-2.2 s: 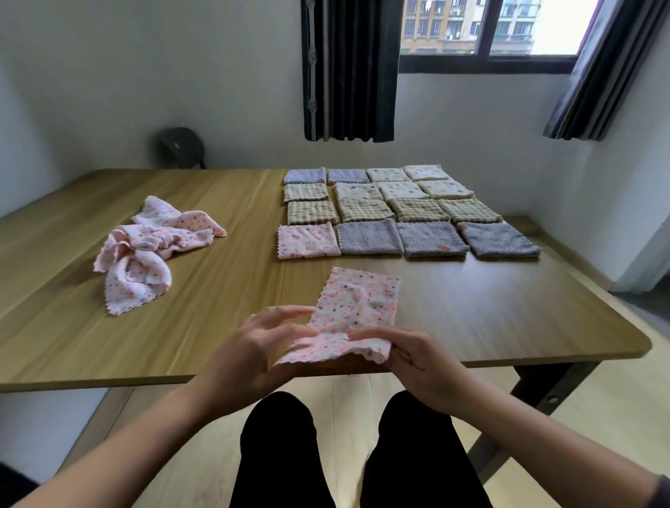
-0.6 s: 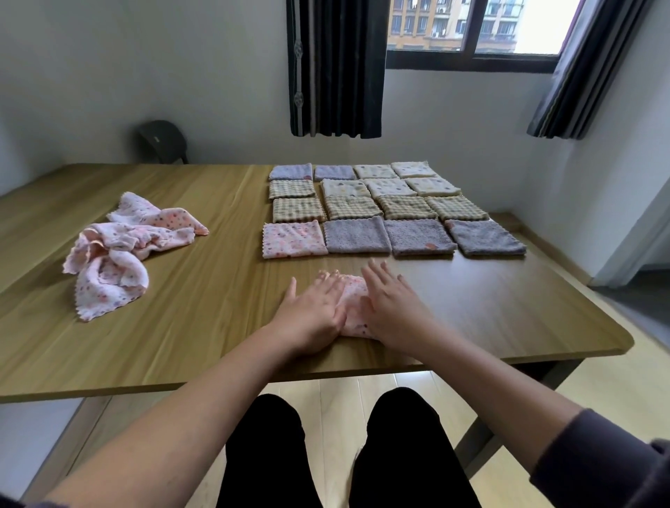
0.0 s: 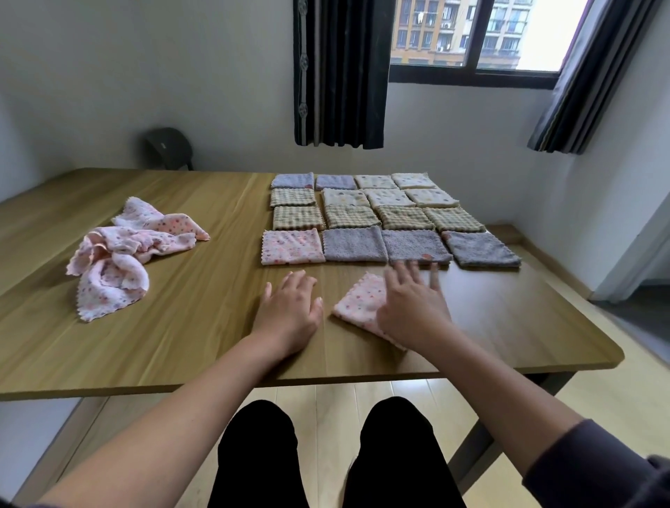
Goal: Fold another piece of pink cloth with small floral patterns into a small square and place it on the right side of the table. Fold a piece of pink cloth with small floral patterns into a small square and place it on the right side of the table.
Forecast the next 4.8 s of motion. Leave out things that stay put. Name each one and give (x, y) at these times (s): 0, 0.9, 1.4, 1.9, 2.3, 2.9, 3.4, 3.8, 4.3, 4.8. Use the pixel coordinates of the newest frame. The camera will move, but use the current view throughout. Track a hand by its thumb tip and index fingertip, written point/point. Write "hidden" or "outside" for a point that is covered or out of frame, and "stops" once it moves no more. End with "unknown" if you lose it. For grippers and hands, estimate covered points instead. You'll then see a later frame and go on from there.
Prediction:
pink floral cloth: (375, 309) (502, 300) (515, 294) stops
pink floral cloth: (155, 218) (155, 218) (155, 218) (155, 218) (155, 218) (149, 208) (274, 228) (314, 246) (320, 236) (300, 249)
left hand: (319, 296)/(314, 276) (321, 299)/(317, 285) (322, 299)/(317, 283) (241, 259)/(243, 251) (175, 252)/(173, 238) (166, 252)/(166, 244) (257, 245)/(255, 237) (305, 275)/(297, 265) (291, 234)/(285, 248) (278, 229)/(271, 246)
right hand: (383, 301)/(385, 263) (465, 291)/(476, 277) (480, 282)/(490, 270) (329, 260)/(327, 241) (221, 248)/(219, 236) (194, 206)/(193, 212) (303, 191)/(298, 191) (361, 219)/(354, 218) (369, 221)/(362, 219) (366, 222)/(362, 218)

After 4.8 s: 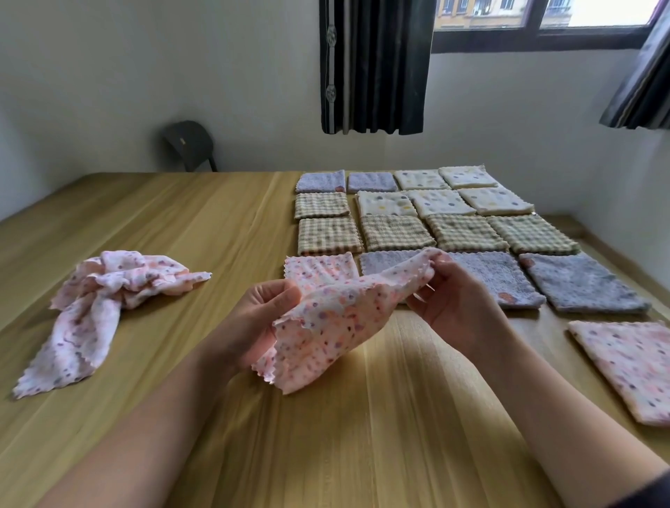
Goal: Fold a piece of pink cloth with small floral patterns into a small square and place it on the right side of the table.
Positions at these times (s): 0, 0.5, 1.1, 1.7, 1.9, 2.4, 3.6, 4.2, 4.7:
pink floral cloth: (337, 319) (362, 321) (349, 330) (363, 372) (364, 367) (364, 367) (356, 405) (357, 414) (339, 407)
left hand: (303, 302)/(293, 317) (281, 264)/(276, 292) (288, 282)/(313, 300) (314, 286)/(297, 301) (302, 306)/(298, 305) (277, 278)/(284, 281) (260, 392)/(293, 378) (282, 401)/(308, 357) (310, 445)/(297, 349)
right hand: (429, 261)/(423, 257) (440, 250)/(417, 252) (431, 265)/(416, 274) (426, 274)/(416, 284) (435, 265)/(421, 282) (455, 284)/(446, 280) (456, 389)/(431, 366) (447, 370)/(406, 340) (376, 397)/(367, 339)

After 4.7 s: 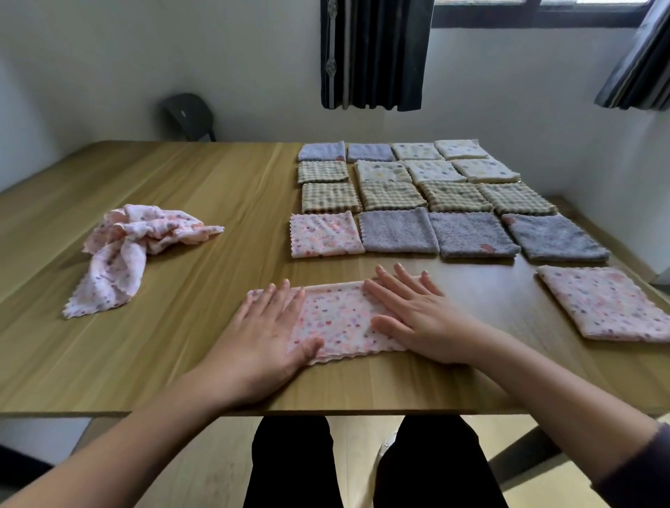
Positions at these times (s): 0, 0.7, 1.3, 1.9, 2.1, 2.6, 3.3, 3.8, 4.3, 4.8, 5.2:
pink floral cloth: (340, 319) (358, 347) (370, 355) (383, 322) (384, 313) (381, 301) (382, 301) (379, 302) (377, 301) (401, 293) (464, 298)
left hand: (319, 340)/(304, 282) (327, 421)/(328, 325) (318, 413)/(324, 357) (347, 302)/(347, 313) (345, 281)/(344, 297) (353, 261)/(337, 276) (347, 262)/(328, 258) (347, 314)/(341, 308) (370, 302)/(366, 269) (343, 293)/(323, 259) (345, 300)/(335, 276)
right hand: (371, 315)/(364, 276) (375, 382)/(361, 308) (384, 419)/(352, 382) (410, 297)/(399, 314) (403, 285)/(390, 294) (404, 283)/(400, 289) (419, 258)/(429, 242) (363, 310)/(363, 272) (383, 307)/(381, 273) (409, 308)/(417, 286) (430, 308)/(432, 277)

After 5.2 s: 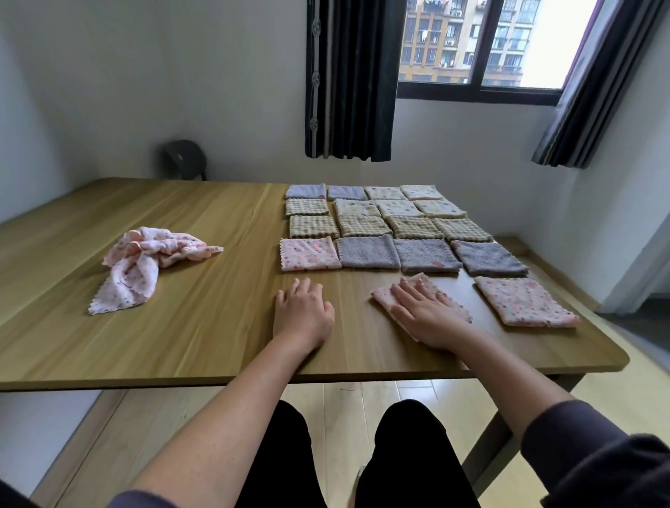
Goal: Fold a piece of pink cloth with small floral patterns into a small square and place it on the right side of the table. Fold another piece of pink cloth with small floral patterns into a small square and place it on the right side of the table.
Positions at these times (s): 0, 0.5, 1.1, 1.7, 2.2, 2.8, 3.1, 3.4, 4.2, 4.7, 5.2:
pink floral cloth: (421, 304) (445, 297) stops
pink floral cloth: (147, 242) (147, 242) (147, 242) (186, 239) (240, 216) (330, 264) (324, 256) (315, 252) (316, 271) (320, 292) (315, 308)
left hand: (326, 299)/(318, 282) (326, 298)/(320, 284) (230, 281)/(227, 266) (168, 269)/(184, 252) (181, 252)/(178, 244) (330, 262)/(325, 264) (305, 245)/(308, 257) (309, 237)/(303, 242) (271, 239)/(277, 241) (273, 272)/(246, 248) (263, 278)/(265, 263)
right hand: (391, 303)/(393, 283) (413, 283)/(427, 271) (299, 271)/(301, 251) (212, 250)/(203, 246) (269, 220)/(261, 220) (352, 268)/(343, 256) (347, 249)/(338, 248) (345, 238)/(336, 241) (354, 268)/(350, 262) (358, 285)/(358, 275) (370, 281)/(363, 268)

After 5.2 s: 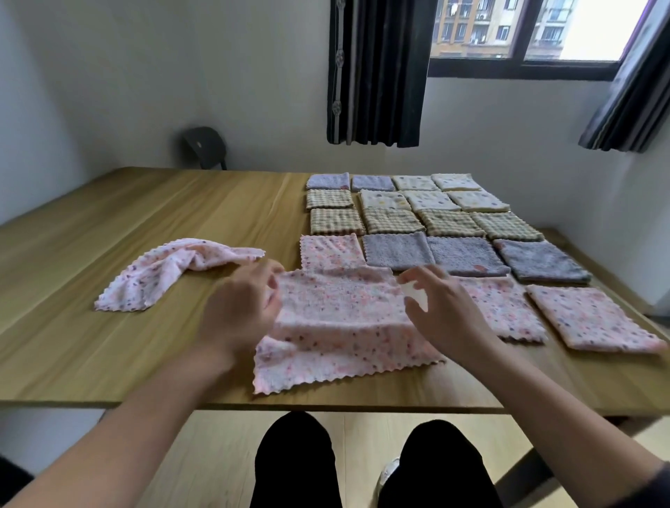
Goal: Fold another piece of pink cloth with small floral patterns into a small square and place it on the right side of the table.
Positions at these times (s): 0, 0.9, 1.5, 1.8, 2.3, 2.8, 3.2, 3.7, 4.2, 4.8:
pink floral cloth: (340, 327) (337, 343) (339, 323) (331, 312) (335, 312) (328, 320) (339, 344) (343, 362) (360, 344) (368, 330)
left hand: (280, 287)/(283, 269) (279, 404)/(297, 353) (262, 294)/(258, 308) (261, 280)/(258, 285) (287, 272)/(279, 257) (311, 325)/(299, 290) (286, 381)/(298, 322) (273, 443)/(293, 355) (328, 342)/(326, 348) (331, 297)/(320, 300)
right hand: (405, 293)/(397, 277) (392, 422)/(372, 369) (397, 301)/(408, 314) (387, 294)/(388, 303) (380, 287)/(388, 249) (339, 330)/(341, 295) (322, 395)/(319, 317) (337, 419)/(320, 368) (378, 343)/(358, 349) (398, 327)/(385, 336)

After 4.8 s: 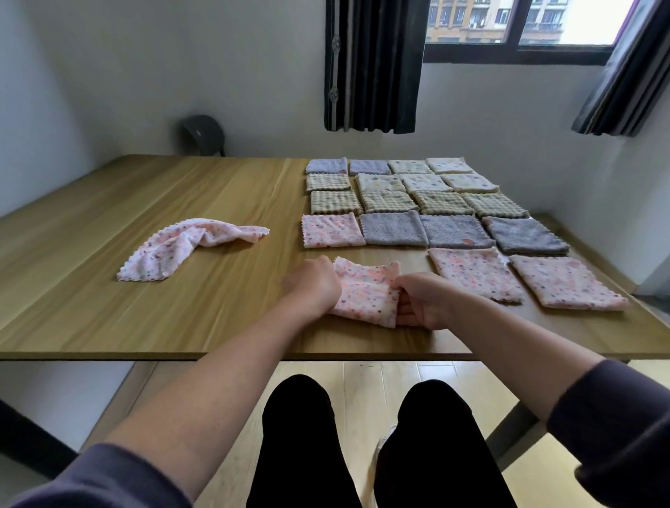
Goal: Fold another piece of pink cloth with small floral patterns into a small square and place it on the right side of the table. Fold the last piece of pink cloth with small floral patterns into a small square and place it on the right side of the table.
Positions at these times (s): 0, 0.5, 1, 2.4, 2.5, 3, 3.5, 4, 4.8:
pink floral cloth: (365, 292) (368, 294) (361, 294) (375, 288) (378, 284) (393, 271) (400, 270) (407, 270) (407, 270)
pink floral cloth: (177, 241) (177, 241) (177, 241) (177, 241) (177, 241) (177, 241) (177, 241) (177, 241) (216, 291)
left hand: (332, 265)/(321, 269) (330, 268)/(325, 265) (334, 269)/(325, 245) (350, 297)/(354, 269) (346, 291)/(349, 263) (330, 283)/(324, 262) (330, 283)/(324, 260) (237, 265)/(232, 248) (226, 267)/(216, 247)
right hand: (391, 290)/(380, 296) (392, 288)/(389, 304) (362, 297)/(359, 273) (371, 292)/(360, 273) (373, 286)/(365, 272) (380, 271)/(376, 255) (388, 270)/(382, 252) (337, 260)/(334, 255) (265, 271)/(240, 264)

